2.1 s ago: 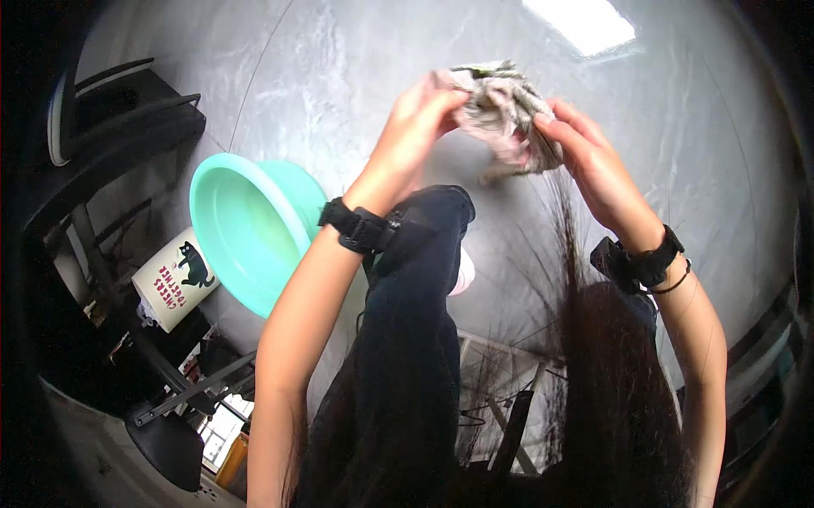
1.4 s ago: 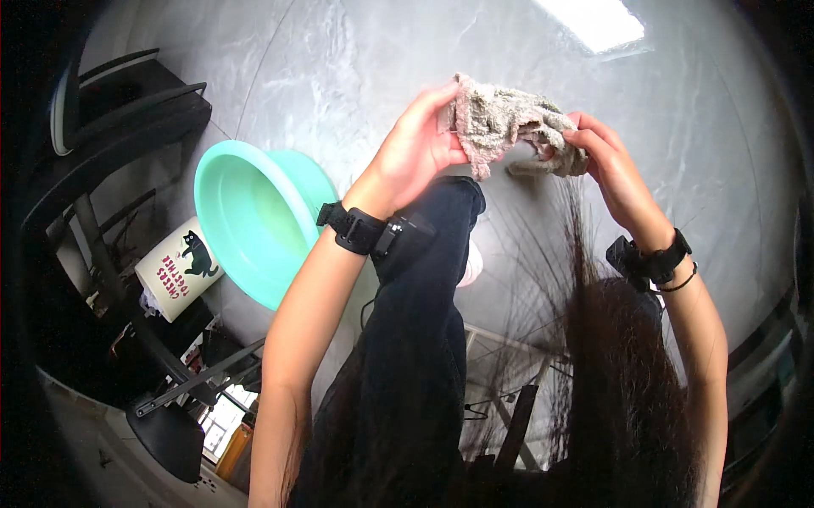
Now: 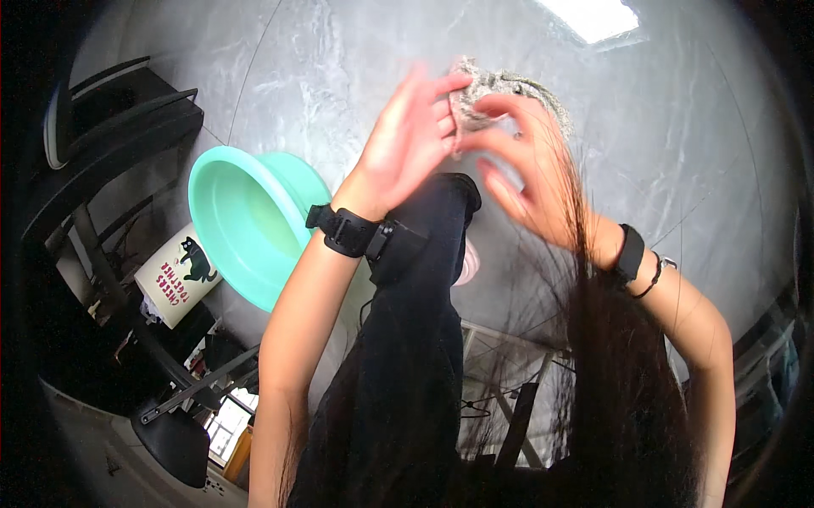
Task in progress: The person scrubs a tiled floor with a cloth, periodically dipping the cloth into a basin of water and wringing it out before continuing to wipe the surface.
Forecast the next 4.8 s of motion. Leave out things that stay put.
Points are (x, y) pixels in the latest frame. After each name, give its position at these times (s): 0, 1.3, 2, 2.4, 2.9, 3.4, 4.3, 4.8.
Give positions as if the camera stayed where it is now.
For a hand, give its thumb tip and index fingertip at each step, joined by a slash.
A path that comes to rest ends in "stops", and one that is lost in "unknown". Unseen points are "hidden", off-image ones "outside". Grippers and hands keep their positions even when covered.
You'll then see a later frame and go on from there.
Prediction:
gray cleaning cloth with pink trim: (504, 91) (529, 53) (529, 61) (549, 62) (672, 45) (708, 101) (563, 168) (668, 80)
left hand: (401, 58)/(479, 78) (405, 73)/(409, 40) (463, 56)/(450, 36) (467, 7)/outside outside (645, 42)/(655, 43) (523, 202)/(553, 188) (658, 75)/(677, 64)
right hand: (494, 167)/(467, 129) (601, 129)/(588, 94) (615, 77)/(627, 71) (621, 104)/(631, 98) (720, 137)/(727, 143) (725, 183)/(737, 171) (585, 234)/(572, 207) (678, 110)/(685, 79)

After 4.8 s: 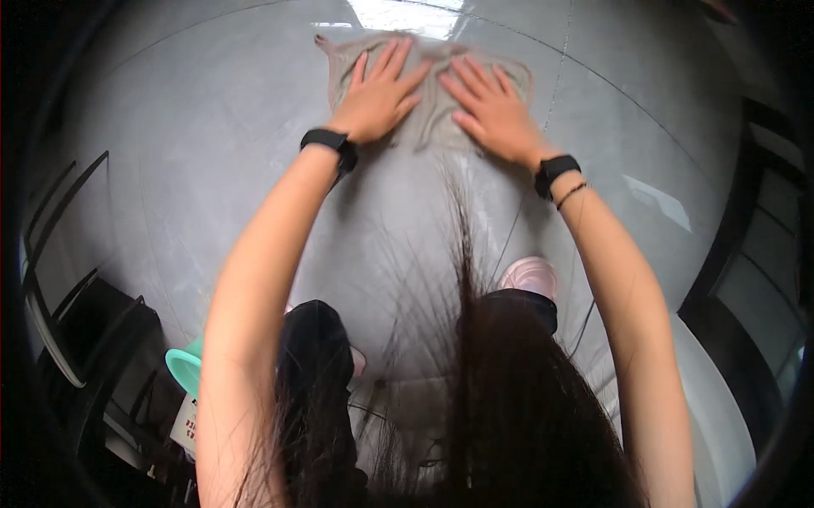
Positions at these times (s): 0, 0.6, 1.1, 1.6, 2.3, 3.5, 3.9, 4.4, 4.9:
gray cleaning cloth with pink trim: (427, 91) (509, 185) (536, 125) (430, 154) (444, 200) (422, 198) (365, 114) (364, 277) (261, 155)
left hand: (416, 95)/(431, 63) (499, 205)/(532, 181) (522, 141)/(540, 101) (406, 190)/(422, 147) (409, 199)/(424, 177) (382, 213)/(386, 190) (351, 107)/(360, 91) (337, 292)/(342, 268) (242, 192)/(240, 163)
right hand: (457, 111)/(442, 73) (543, 219)/(549, 180) (562, 149)/(574, 114) (443, 177)/(437, 134) (499, 210)/(474, 192) (464, 198)/(452, 177) (401, 122)/(379, 96) (400, 269)/(378, 257) (311, 162)/(278, 142)

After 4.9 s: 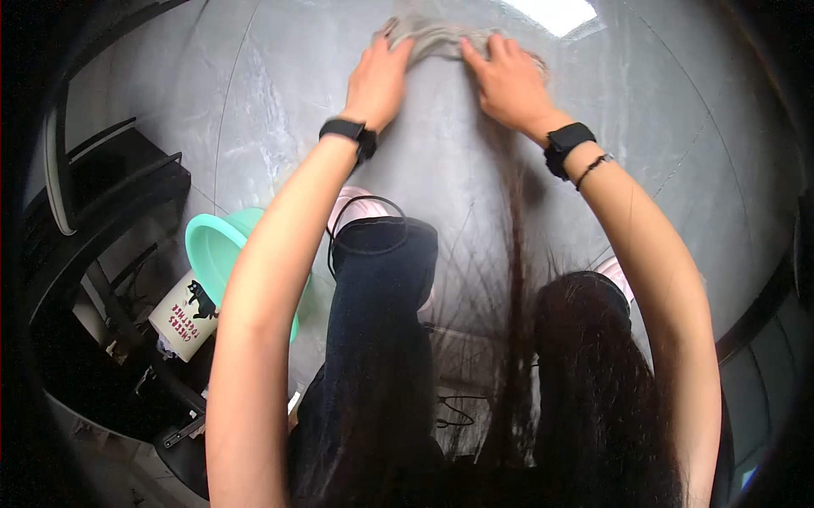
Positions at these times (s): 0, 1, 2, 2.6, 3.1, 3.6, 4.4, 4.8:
gray cleaning cloth with pink trim: (441, 41) (529, 24) (420, 179) (358, 86) (315, 147) (417, 166) (474, 234) (561, 201)
left hand: (396, 66)/(411, 37) (476, 33)/(475, 6) (293, 90)/(299, 82) (265, 91)/(274, 83) (251, 93)/(260, 89) (267, 88)/(275, 84) (319, 79)/(333, 79) (308, 77)/(321, 75)
right hand: (489, 75)/(466, 39) (585, 35)/(583, 26) (432, 208)/(414, 203) (376, 92)/(340, 75) (327, 156)/(302, 163) (436, 192)/(406, 191) (476, 256)/(455, 243) (576, 213)/(571, 171)

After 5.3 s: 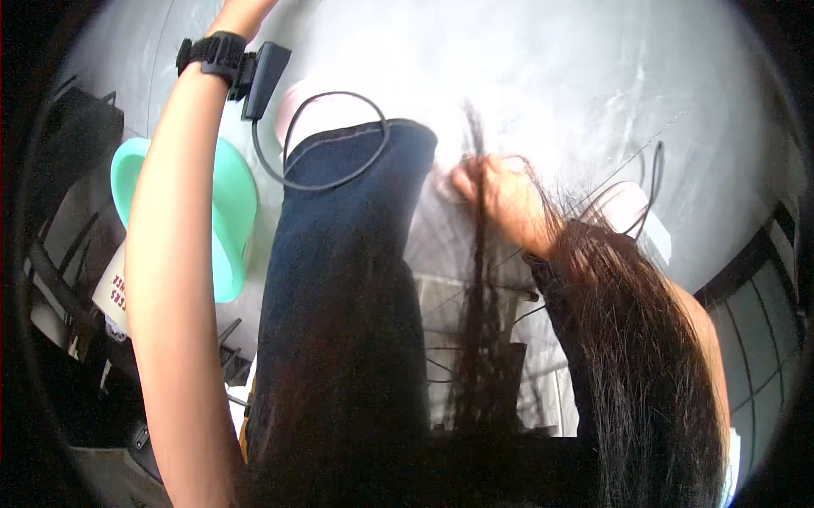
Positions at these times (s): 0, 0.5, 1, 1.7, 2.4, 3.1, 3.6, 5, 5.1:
gray cleaning cloth with pink trim: (460, 180) (589, 119) (468, 120) (437, 165) (430, 188) (440, 165) (428, 183) (442, 161) (442, 161)
right hand: (488, 191)/(469, 165) (606, 156)/(603, 118) (499, 140)/(489, 115) (437, 190)/(437, 173) (433, 212)/(430, 203) (461, 171)/(443, 150) (454, 211)/(428, 192) (459, 172)/(442, 149) (460, 178)/(441, 155)

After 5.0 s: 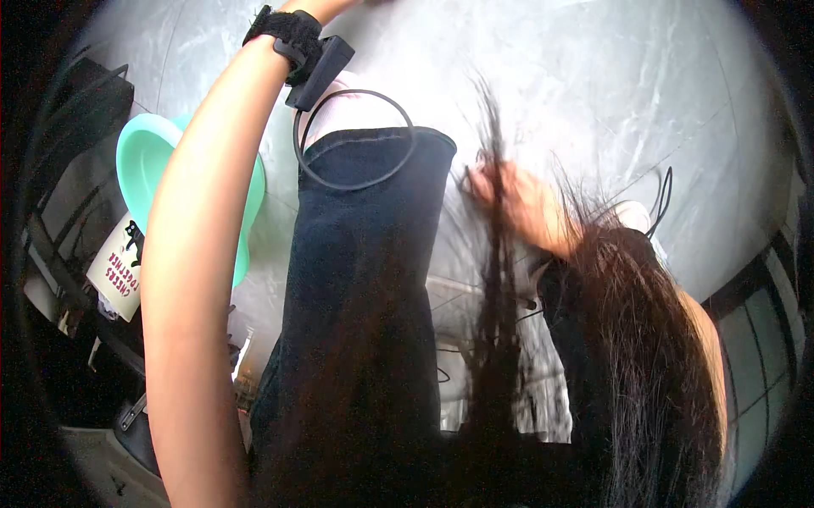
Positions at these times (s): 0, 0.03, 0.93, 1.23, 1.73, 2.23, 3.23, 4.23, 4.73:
gray cleaning cloth with pink trim: (477, 175) (476, 175) (459, 195) (552, 81) (458, 199) (459, 213) (530, 147) (555, 103) (566, 82)
right hand: (492, 189)/(479, 164) (491, 194)/(477, 169) (472, 205)/(466, 196) (543, 78)/(544, 53) (472, 226)/(460, 211) (474, 235)/(467, 218) (541, 153)/(534, 121) (461, 229)/(461, 224) (561, 75)/(559, 57)

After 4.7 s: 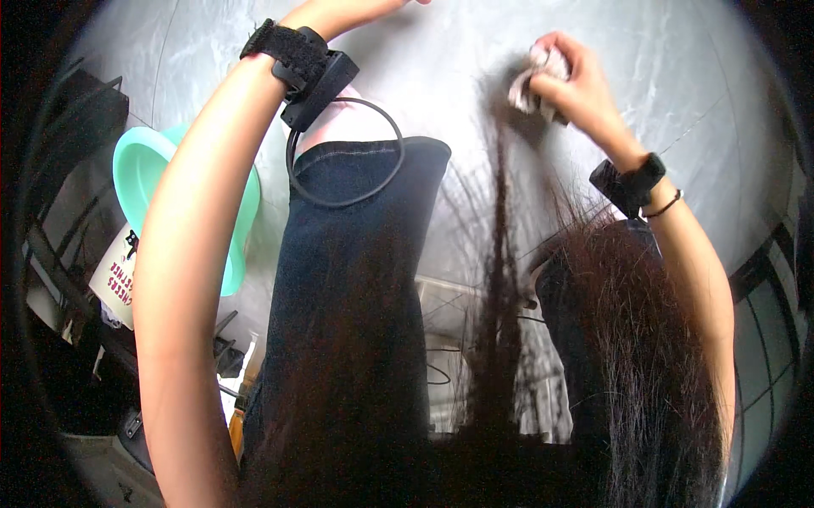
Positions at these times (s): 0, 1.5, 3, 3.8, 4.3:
gray cleaning cloth with pink trim: (539, 83) (126, 250) (197, 183) (175, 234) (178, 235)
left hand: outside (100, 251)/(111, 230) (188, 173)/(183, 168) (133, 219)/(153, 213) (139, 209)/(156, 209)
right hand: (534, 76)/(531, 58) (312, 34)/(298, 31) (564, 85)/(552, 82) (565, 87)/(553, 88) (561, 94)/(549, 92)

